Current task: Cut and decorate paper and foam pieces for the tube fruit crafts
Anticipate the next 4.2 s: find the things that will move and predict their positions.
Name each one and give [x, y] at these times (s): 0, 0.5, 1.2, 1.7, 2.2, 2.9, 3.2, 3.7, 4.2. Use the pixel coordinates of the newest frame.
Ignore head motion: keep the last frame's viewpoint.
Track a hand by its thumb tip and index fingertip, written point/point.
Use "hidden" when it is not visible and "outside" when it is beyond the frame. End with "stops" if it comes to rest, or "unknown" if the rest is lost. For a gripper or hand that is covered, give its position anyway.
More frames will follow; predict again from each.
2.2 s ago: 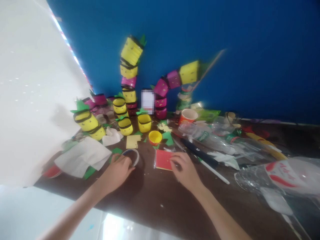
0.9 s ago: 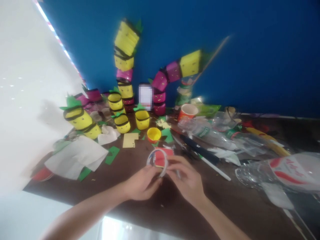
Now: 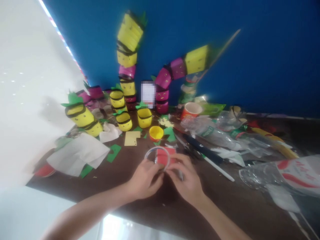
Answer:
white tape roll: [157, 161] [156, 162] [159, 159] [139, 149] stops
left hand: [160, 173]/[165, 171] [160, 175]/[165, 171] [156, 164]/[158, 169] [143, 158]/[145, 154] [155, 165]/[159, 161] [171, 159]/[173, 165] [174, 159]/[175, 165] [170, 157]/[171, 163] [168, 157]/[169, 162]
right hand: [170, 169]/[168, 170] [169, 170]/[166, 173] [175, 163]/[173, 165] [175, 157]/[172, 150] [174, 158]/[170, 146] [178, 156]/[179, 147] [176, 159]/[175, 148] [174, 160]/[173, 149] [174, 156]/[171, 160]

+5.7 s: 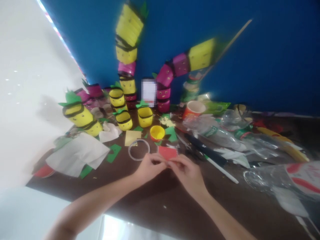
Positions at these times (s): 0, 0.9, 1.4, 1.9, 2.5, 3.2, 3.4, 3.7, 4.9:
right hand: [171, 163]/[169, 164] [174, 163]/[172, 164] [173, 163]/[171, 164] [173, 162]/[172, 164] [172, 164]/[172, 166] [177, 161]/[173, 159] [175, 167]/[169, 164] [174, 169]/[169, 164] [175, 164]/[174, 165]

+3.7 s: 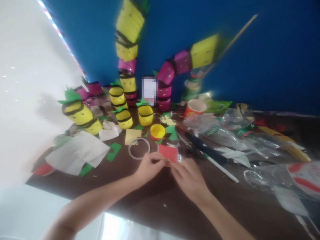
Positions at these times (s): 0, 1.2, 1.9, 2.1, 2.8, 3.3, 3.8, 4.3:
yellow pineapple tube craft with green leaves: [146, 115] [146, 115] [146, 115] [146, 116] [163, 122] [181, 141] [183, 146] [183, 147]
left hand: [166, 161]/[171, 165] [164, 161]/[171, 165] [143, 106]/[147, 91] [142, 107]/[148, 95] [156, 108]/[160, 98] [177, 126]/[182, 117] [180, 130]/[185, 121] [180, 131]/[185, 122]
right hand: [174, 167]/[169, 163] [175, 163]/[174, 164] [181, 156]/[180, 156] [182, 156]/[181, 156] [193, 155]/[191, 157] [194, 156]/[193, 158] [191, 156]/[190, 159] [193, 158]/[193, 158]

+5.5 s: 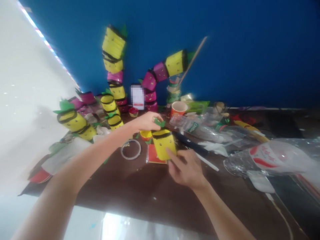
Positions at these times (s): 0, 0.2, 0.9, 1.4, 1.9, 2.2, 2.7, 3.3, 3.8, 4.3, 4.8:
yellow pineapple tube craft with green leaves: [164, 144] [162, 143] [133, 115] stops
pale yellow paper piece: [125, 139] [125, 139] [125, 139] [125, 139] [125, 139] [125, 139] [125, 139] [126, 137] [130, 138] [127, 132] [157, 157]
left hand: [160, 129]/[163, 124] [158, 128]/[162, 122] [132, 105]/[135, 100] [131, 109]/[135, 104] [133, 111]/[132, 107] [138, 137]/[139, 138] [151, 161]/[152, 152] [121, 138]/[118, 136] [125, 139]/[121, 135] [124, 137]/[123, 139] [151, 162]/[150, 162]
right hand: [171, 161]/[165, 149] [174, 162]/[171, 148] [170, 164]/[165, 152] [169, 164]/[163, 153] [172, 157]/[168, 148] [172, 153]/[172, 154] [174, 158]/[171, 148] [176, 151]/[169, 145] [174, 152]/[168, 146] [173, 152]/[169, 146] [164, 157]/[163, 148]

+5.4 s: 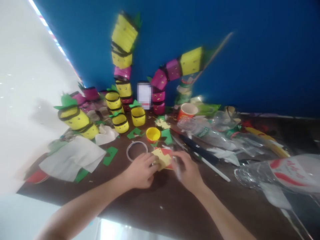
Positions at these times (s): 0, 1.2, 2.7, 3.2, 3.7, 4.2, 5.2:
pale yellow paper piece: [162, 159] [162, 158] [167, 162] stops
gray pen: [177, 169] [196, 164] [194, 158] stops
left hand: [151, 173]/[159, 166] [153, 180]/[163, 170] [155, 183]/[164, 175] stops
right hand: [173, 160]/[172, 156] [173, 151]/[174, 157] [171, 154]/[177, 163] [171, 154]/[177, 163] [171, 154]/[178, 163] stops

